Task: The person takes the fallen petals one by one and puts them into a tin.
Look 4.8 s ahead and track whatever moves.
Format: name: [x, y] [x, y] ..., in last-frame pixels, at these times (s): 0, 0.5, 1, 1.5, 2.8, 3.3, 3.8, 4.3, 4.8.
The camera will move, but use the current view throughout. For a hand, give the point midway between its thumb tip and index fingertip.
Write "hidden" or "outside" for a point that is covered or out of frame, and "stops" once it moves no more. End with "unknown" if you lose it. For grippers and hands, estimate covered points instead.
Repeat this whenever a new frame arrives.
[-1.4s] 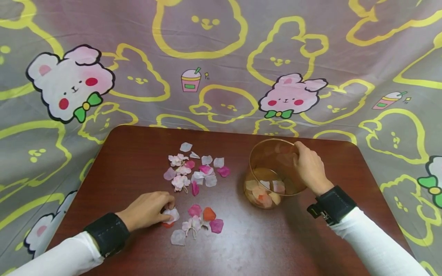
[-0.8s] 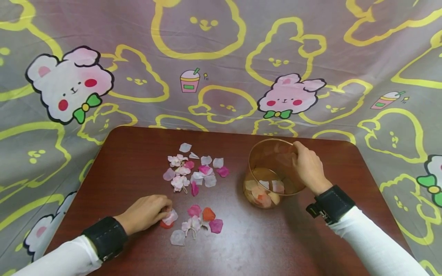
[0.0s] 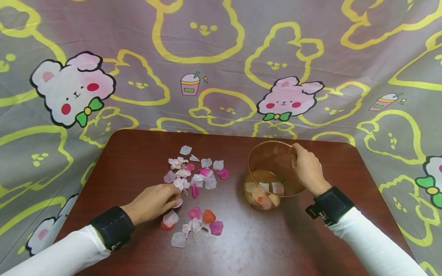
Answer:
white petal: [178, 203] [192, 194] [213, 175] [235, 162] hidden [256, 177] stops
left hand: [172, 201] [185, 192] [206, 175] [227, 161] [252, 166] [219, 150] [181, 156] [169, 161] [166, 162]

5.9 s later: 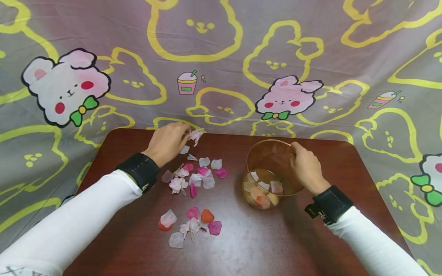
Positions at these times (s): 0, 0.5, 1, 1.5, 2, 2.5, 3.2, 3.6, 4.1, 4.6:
pale pink blossom with stem: [196, 136] [241, 136] [273, 169] [273, 186] [266, 187] hidden hidden hidden hidden hidden
left hand: [181, 135] [224, 134] [255, 164] [256, 181] [256, 176] [233, 161] [178, 186] [164, 215] [163, 215] [164, 209]

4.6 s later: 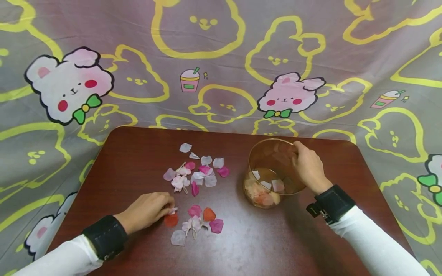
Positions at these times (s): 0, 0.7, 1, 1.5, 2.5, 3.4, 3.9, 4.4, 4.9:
white petal: [173, 210] [182, 191] [196, 176] [231, 153] [270, 174] hidden hidden hidden hidden
red petal: [171, 220] [183, 209] stops
left hand: [166, 207] [174, 190] [187, 177] [221, 153] [256, 171] [240, 155] [206, 174] [182, 200] [176, 208]

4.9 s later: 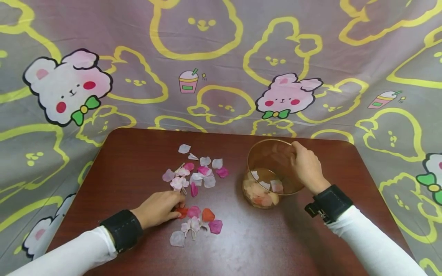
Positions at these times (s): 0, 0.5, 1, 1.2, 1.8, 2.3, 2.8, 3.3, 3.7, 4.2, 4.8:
red petal: [182, 212] [181, 208] [182, 194] [187, 185] [207, 157] [235, 142] [263, 158] [269, 173] [260, 171] [251, 169] [251, 169]
left hand: [175, 209] [174, 207] [175, 194] [179, 185] [198, 159] [224, 143] [250, 160] [256, 169] [255, 169] [247, 150] [194, 153]

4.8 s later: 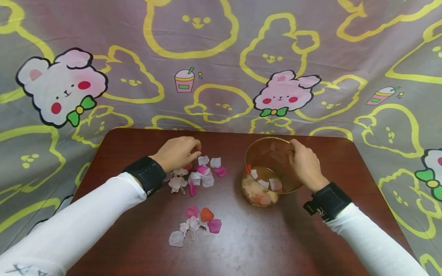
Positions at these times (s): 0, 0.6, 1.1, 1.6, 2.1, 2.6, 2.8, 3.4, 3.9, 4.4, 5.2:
light mauve petal: [168, 176] [167, 174] [163, 174] [165, 168] [176, 151] [205, 137] [220, 135] [263, 143] [273, 165] [273, 168] hidden
left hand: [191, 153] [162, 173] [159, 174] [159, 169] [170, 153] [198, 140] [213, 137] [252, 147] [260, 165] [258, 172] [226, 140]

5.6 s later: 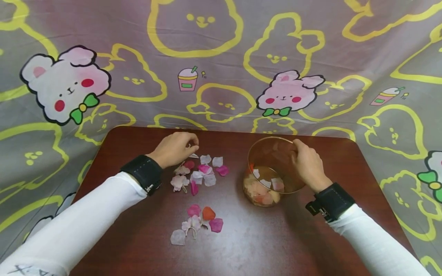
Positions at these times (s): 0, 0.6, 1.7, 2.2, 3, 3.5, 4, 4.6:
pale pink blossom with stem: [180, 182] [180, 190] [177, 200] [177, 198] [180, 171] [200, 142] [237, 133] [276, 160]
left hand: [190, 147] [171, 178] [175, 195] [173, 193] [174, 165] [194, 139] [229, 131] [264, 156]

